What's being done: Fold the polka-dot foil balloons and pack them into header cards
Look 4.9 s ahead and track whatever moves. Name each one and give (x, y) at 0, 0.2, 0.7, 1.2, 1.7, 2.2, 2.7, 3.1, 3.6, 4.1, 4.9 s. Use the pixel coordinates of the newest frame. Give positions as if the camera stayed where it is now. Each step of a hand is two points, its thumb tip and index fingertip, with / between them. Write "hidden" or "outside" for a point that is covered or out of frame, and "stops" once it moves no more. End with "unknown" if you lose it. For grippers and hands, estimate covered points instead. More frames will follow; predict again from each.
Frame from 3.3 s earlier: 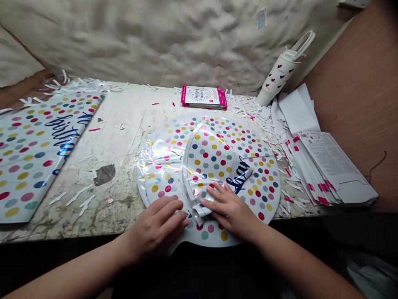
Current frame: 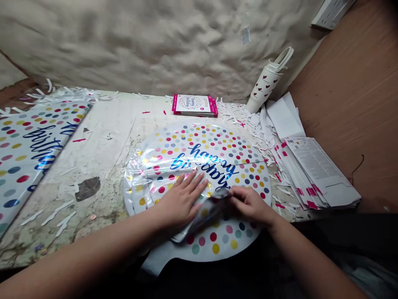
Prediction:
polka-dot foil birthday balloon: (196, 203) (185, 190) (183, 189) (179, 192) (205, 212) (204, 183) (203, 180) (200, 180) (221, 227) (244, 180) (240, 192)
white and pink header card sleeve: (323, 169) (323, 169) (323, 169) (323, 169) (323, 169) (323, 169) (323, 169) (333, 169) (220, 182) (196, 213) (191, 223)
left hand: (198, 203)/(205, 182) (160, 195)/(169, 178) (193, 235)/(195, 205) (190, 237)/(194, 205) (184, 216)/(204, 205) (191, 190)/(183, 200) (193, 177)/(188, 180) (192, 177)/(197, 162) (211, 218)/(220, 220) (193, 217)/(190, 219) (222, 203)/(220, 199)
right hand: (229, 198)/(228, 203) (224, 176)/(229, 186) (211, 181)/(211, 169) (217, 197)/(206, 184) (225, 210)/(228, 186) (220, 180)/(217, 177) (196, 188)/(203, 166) (300, 154)/(304, 148) (231, 220)/(212, 211) (253, 179)/(250, 179) (240, 179)/(240, 182)

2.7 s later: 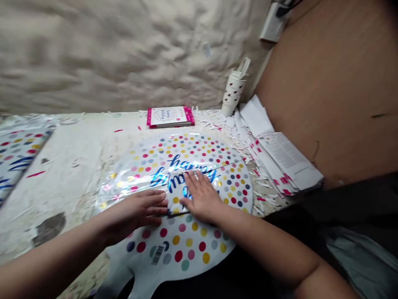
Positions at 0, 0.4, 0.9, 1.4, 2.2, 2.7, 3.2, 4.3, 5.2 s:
polka-dot foil birthday balloon: (185, 191) (179, 192) (202, 236) (226, 183) (222, 195) hidden hidden hidden hidden
white and pink header card sleeve: (290, 158) (298, 159) (198, 191) (180, 227) (176, 238) (181, 237) (195, 214) (198, 227) (196, 211)
left hand: (172, 190)/(169, 194) (169, 191)/(176, 175) (189, 229)/(200, 229) (177, 232)/(176, 235) (205, 210)/(203, 207) (199, 201)/(202, 198) (182, 199)/(186, 179) (179, 220)/(180, 247) (182, 213)/(187, 237)
right hand: (179, 201)/(185, 176) (271, 150)/(274, 143) (209, 226)/(194, 221) (234, 181)/(232, 181) (219, 183)/(221, 186) (210, 196)/(206, 196) (207, 179)/(204, 166) (210, 189)/(205, 192) (214, 191)/(210, 166)

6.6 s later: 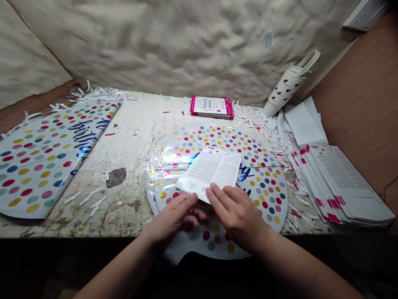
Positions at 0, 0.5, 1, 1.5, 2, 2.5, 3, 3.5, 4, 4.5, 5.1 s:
white and pink header card sleeve: (211, 173) (217, 176) (229, 191) (210, 104) stops
polka-dot foil birthday balloon: (218, 181) (218, 181) (218, 181) (218, 181) (224, 173) (216, 176) (217, 179) (219, 178) (212, 183) (217, 152) (216, 152)
left hand: (201, 197)/(203, 209) (202, 194)/(203, 202) (209, 203)/(222, 194) (210, 114)/(217, 106) (234, 153)/(232, 155) (205, 230)/(206, 237) (221, 217)/(212, 221) (156, 202)/(167, 175) (163, 207)/(182, 200) (168, 152)/(164, 154) (191, 186)/(188, 168)
right hand: (219, 204)/(209, 190) (205, 212)/(206, 196) (248, 190)/(250, 168) (283, 177)/(282, 164) (262, 230)/(244, 219) (256, 237)/(234, 225) (227, 238)/(223, 219) (245, 213)/(235, 207) (276, 215)/(266, 194) (272, 160)/(272, 168) (248, 180)/(253, 164)

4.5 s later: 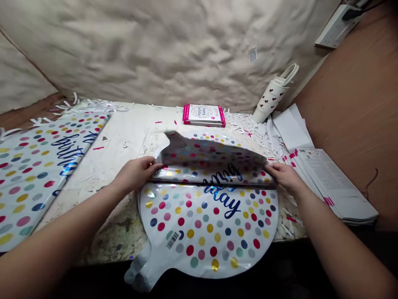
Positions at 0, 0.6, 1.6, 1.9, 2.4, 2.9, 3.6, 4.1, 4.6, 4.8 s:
polka-dot foil birthday balloon: (211, 162) (209, 162) (208, 158) (208, 158) (243, 115) (219, 194) (218, 201) (216, 208) (214, 191) (206, 190)
left hand: (161, 165)/(158, 166) (186, 199)/(182, 180) (176, 208)/(182, 201) (150, 176)/(156, 176) (168, 196)/(173, 181) (194, 148)/(193, 162) (215, 150)/(213, 144) (227, 198)/(238, 186) (219, 196)/(226, 180) (182, 175)/(188, 162)
right hand: (265, 167)/(265, 174) (243, 188)/(247, 172) (173, 190)/(163, 173) (168, 184)/(168, 178) (267, 141)/(264, 126) (224, 235)/(211, 228) (225, 236)/(212, 229) (235, 225)/(222, 218) (249, 208)/(241, 211) (239, 184)/(240, 192)

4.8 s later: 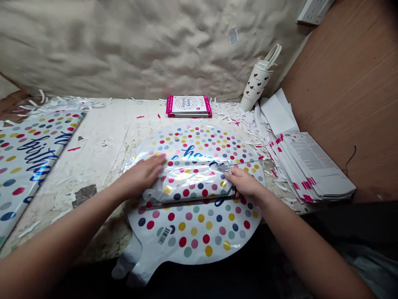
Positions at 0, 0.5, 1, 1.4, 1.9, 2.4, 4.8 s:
polka-dot foil birthday balloon: (193, 183) (202, 174) (205, 172) (207, 194) (202, 207) (207, 177) (241, 180)
left hand: (165, 170)/(171, 156) (204, 221)/(204, 189) (202, 220)/(202, 184) (183, 201)/(199, 187) (186, 224)/(202, 206) (198, 179)/(190, 185) unknown
right hand: (224, 174)/(226, 181) (227, 171)/(229, 162) (224, 195)/(217, 180) (230, 207)/(234, 183) (220, 217)/(204, 213) (219, 173)/(217, 177) (245, 180)/(244, 179)

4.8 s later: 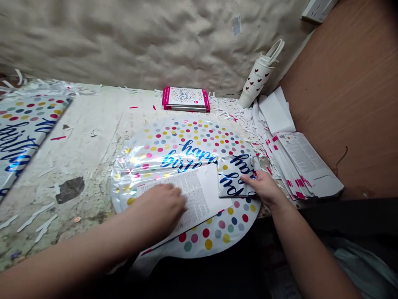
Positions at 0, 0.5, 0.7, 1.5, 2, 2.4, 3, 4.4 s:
polka-dot foil birthday balloon: (236, 176) (234, 184) (233, 188) (231, 189) (236, 192) (233, 189) (231, 184) (200, 169)
white and pink header card sleeve: hidden (180, 215) (179, 215) (177, 212) (178, 215) (178, 212) (182, 212) (206, 154)
right hand: (241, 176)/(240, 176) (234, 187)/(233, 185) (233, 193)/(229, 187) (224, 185)/(223, 177) (230, 190)/(231, 183) (224, 172)/(226, 173) (217, 166)/(223, 169) (219, 177)/(218, 156)

